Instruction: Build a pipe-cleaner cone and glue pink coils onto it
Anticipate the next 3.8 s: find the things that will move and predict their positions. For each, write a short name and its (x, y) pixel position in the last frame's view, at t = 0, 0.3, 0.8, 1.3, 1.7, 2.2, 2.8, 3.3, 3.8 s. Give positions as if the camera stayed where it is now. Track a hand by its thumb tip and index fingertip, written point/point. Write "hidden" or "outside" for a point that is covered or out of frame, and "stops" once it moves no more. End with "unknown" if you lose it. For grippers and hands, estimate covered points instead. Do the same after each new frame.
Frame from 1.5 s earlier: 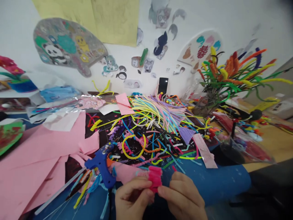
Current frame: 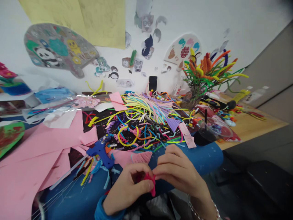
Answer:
hot pink pipe-cleaner coil: (151, 183) (145, 175) (146, 172) (142, 165) (145, 169) (144, 166) (142, 170) (141, 174) (145, 189)
left hand: (159, 184)/(152, 188) (150, 171)/(148, 178) (148, 167)/(148, 173) (145, 162)/(145, 165) (145, 163)/(146, 163) (145, 163)/(148, 163) (148, 167)/(147, 175) (146, 173)/(144, 183) (150, 191)/(145, 196)
right hand: (157, 177)/(153, 174) (156, 171)/(154, 174) (155, 176)/(151, 174) (150, 172)/(146, 167) (151, 171)/(147, 170) (153, 170)/(148, 168) (152, 174)/(149, 178) (156, 180)/(151, 183) (152, 200)/(144, 183)

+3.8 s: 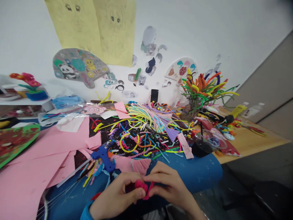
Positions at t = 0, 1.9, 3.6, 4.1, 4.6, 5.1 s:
hot pink pipe-cleaner coil: (143, 188) (148, 172) (148, 170) (142, 177) (141, 194) (142, 193)
left hand: (148, 190)/(143, 197) (142, 178)/(148, 186) (143, 179)/(145, 179) (138, 185)/(140, 187) (142, 193)/(145, 196) (151, 193)/(147, 202)
right hand: (149, 196)/(143, 183) (151, 183)/(150, 181) (153, 179)/(151, 181) (149, 190)/(146, 190) (154, 198)/(145, 198) (147, 194)/(148, 185)

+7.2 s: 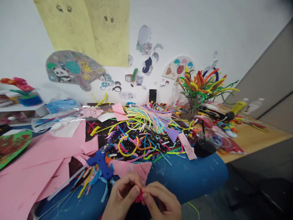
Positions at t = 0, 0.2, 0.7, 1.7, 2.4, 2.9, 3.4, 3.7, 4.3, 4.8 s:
hot pink pipe-cleaner coil: (140, 196) (140, 189) (138, 186) (139, 199) (141, 193) (143, 195) (143, 208) (141, 196) (139, 188) (137, 173)
left hand: (141, 185)/(141, 192) (139, 187)/(141, 185) (142, 180)/(142, 191) (148, 195)/(144, 208) (149, 193)/(149, 195) (143, 185)/(146, 186) (145, 188)/(148, 191) (141, 179)/(144, 183) (140, 173)/(140, 178) (146, 167)/(147, 171)
right hand: (145, 192)/(139, 193) (147, 188)/(141, 188) (144, 192)/(143, 189) (149, 203)/(147, 208) (151, 198)/(148, 197) (148, 184)/(148, 192) (148, 195)/(150, 202) (145, 183)/(148, 191) (145, 177)/(143, 186) (147, 176)/(144, 176)

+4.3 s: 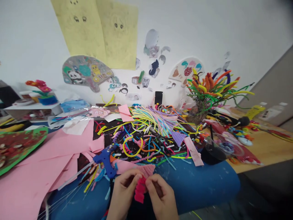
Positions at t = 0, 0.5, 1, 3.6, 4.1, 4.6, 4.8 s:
hot pink pipe-cleaner coil: (141, 189) (140, 174) (142, 173) hidden hidden (148, 159) (146, 157)
left hand: (143, 175)/(143, 179) (148, 169)/(149, 173) (151, 168)/(149, 183) unknown
right hand: (147, 179)/(145, 187) (149, 178)/(146, 178) (157, 179)/(152, 180) unknown

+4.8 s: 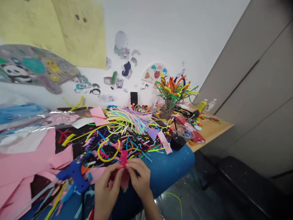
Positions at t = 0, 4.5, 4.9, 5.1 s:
hot pink pipe-cleaner coil: (124, 159) (123, 167) (125, 173) (128, 172)
left hand: (121, 172)/(121, 169) (116, 173)/(116, 176) (118, 176)/(121, 176) (119, 174)/(118, 171)
right hand: (129, 167)/(123, 169) (180, 145)/(203, 145) (130, 171)/(127, 165) (128, 173)/(127, 169)

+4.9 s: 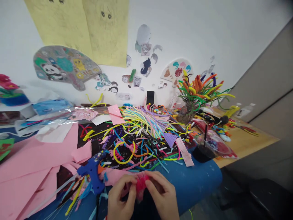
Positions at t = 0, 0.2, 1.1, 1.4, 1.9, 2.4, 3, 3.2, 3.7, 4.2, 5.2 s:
hot pink pipe-cleaner coil: (141, 182) (145, 181) (139, 182) (136, 185) (154, 188) (151, 197) (142, 198) (138, 197) (147, 198) (144, 198) (132, 201)
light pink pipe-cleaner cone: (140, 193) (140, 193) (140, 193) (140, 193) (139, 189) (144, 196) (142, 196) (138, 194) (150, 192) (149, 191) (136, 194)
left hand: (133, 183)/(137, 185) (135, 182)/(134, 178) (135, 183)/(138, 185) (135, 186)/(138, 193) (136, 203)/(144, 178) (138, 201)/(142, 185) (137, 199)/(138, 178) (131, 196)/(131, 183) (139, 200)/(142, 183) (137, 206)/(140, 184) (124, 198)/(126, 181)
right hand: (146, 181)/(144, 174) (144, 183)/(143, 177) (142, 182)/(137, 182) (136, 186)/(133, 191) (153, 185)/(152, 186) (153, 193)/(152, 199) (145, 195)/(143, 200) (140, 197)/(138, 202) (154, 192)/(150, 197) (149, 191)/(146, 198) (141, 199)/(131, 193)

